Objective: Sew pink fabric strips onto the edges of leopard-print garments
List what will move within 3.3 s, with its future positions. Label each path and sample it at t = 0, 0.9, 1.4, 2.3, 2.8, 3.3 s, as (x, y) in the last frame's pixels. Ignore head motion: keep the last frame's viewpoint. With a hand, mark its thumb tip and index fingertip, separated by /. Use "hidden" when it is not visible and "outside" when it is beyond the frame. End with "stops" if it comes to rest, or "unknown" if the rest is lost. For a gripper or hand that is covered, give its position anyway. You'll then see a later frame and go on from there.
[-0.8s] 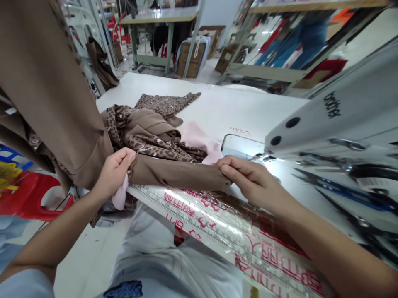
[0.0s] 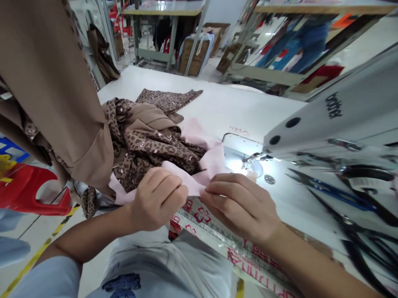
leopard-print garment with pink trim: (159, 151) (161, 149) (156, 155) (161, 153) (151, 155) (151, 139)
left hand: (183, 190)/(188, 191) (184, 194)/(189, 195) (143, 138)/(138, 141) (123, 163)/(131, 161) (131, 169)/(137, 162) (112, 160)/(127, 152)
right hand: (205, 192)/(204, 202) (203, 195)/(200, 202) (202, 165)/(196, 167) (218, 134)/(215, 142) (166, 145)/(171, 153) (180, 108)/(189, 119)

